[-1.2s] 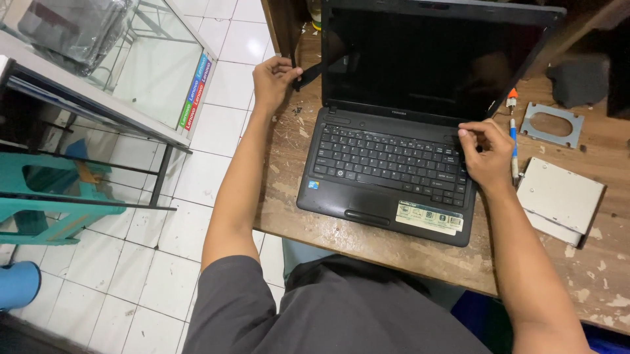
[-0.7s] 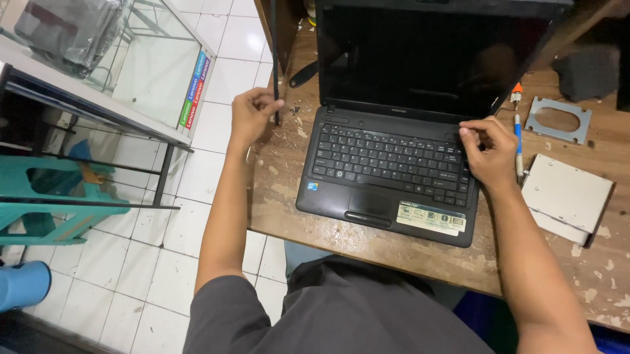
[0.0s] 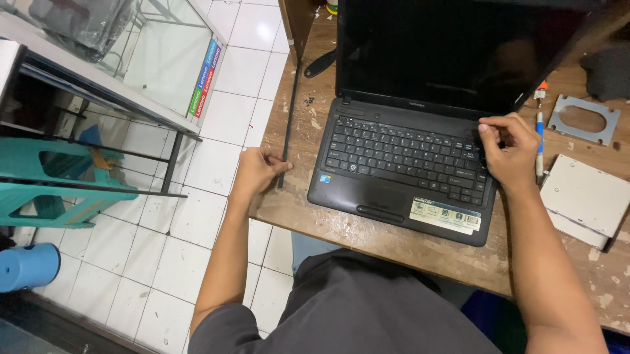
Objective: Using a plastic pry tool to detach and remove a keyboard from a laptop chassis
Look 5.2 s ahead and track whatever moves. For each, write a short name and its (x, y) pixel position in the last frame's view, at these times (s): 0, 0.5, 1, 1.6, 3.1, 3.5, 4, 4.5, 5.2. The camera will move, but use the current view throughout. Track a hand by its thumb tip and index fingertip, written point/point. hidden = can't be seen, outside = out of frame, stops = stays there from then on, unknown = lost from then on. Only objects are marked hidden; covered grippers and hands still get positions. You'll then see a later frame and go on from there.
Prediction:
orange and black screwdriver: (543, 86) (543, 86) (543, 86) hidden (587, 122) (569, 120) (514, 134) (508, 128) (510, 134)
left hand: (292, 166)/(283, 165) (285, 166)/(275, 158) (286, 157)/(274, 149) (338, 151)/(331, 133) (461, 158)/(453, 136) (448, 156)/(441, 138) (441, 164)/(444, 137) (437, 156)/(446, 137) (351, 130)/(348, 125)
right hand: (483, 122)/(481, 123) (482, 123)/(480, 120) (550, 106)/(546, 104) (544, 82)/(549, 88) (561, 127)/outside (548, 129)/(605, 93) (510, 148)/(522, 123) (496, 141)/(486, 139) (481, 146)/(482, 144)

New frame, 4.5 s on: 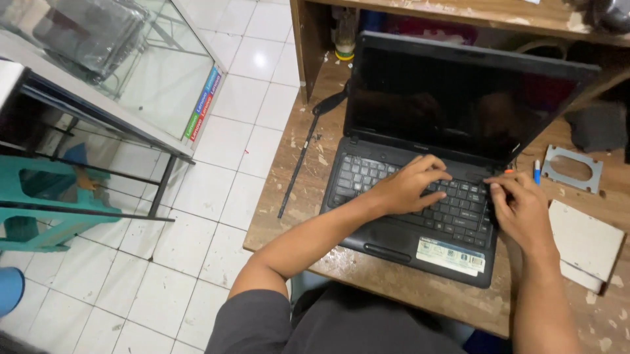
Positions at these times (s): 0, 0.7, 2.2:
orange and black screwdriver: (509, 174) (511, 179) (515, 195)
black laptop keyboard: (411, 200) (410, 200) (416, 187)
left hand: (443, 196)/(451, 179) (360, 167)/(357, 162) (353, 154)/(363, 155)
right hand: (497, 184)/(487, 181) (482, 188)/(483, 186) (489, 191)/(485, 186)

